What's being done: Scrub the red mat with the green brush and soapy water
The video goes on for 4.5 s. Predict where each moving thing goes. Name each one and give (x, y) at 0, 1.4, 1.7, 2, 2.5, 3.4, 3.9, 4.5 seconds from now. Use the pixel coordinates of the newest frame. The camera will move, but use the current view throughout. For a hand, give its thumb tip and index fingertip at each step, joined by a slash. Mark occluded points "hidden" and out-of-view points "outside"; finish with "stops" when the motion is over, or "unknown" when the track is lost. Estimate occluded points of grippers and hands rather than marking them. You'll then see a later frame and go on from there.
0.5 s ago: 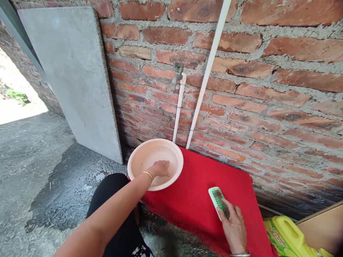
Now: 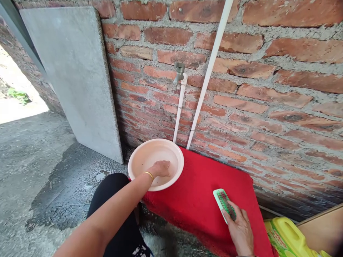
green and white scrub brush: (225, 205) (204, 186) (222, 189) (218, 194) (213, 189) (213, 190) (218, 196) (213, 193)
right hand: (223, 208)/(226, 201) (206, 191)/(206, 184) (222, 191)/(225, 187) (218, 197)/(220, 192) (214, 192)/(216, 187) (214, 194)/(215, 188) (218, 200)/(220, 193) (213, 198)/(216, 191)

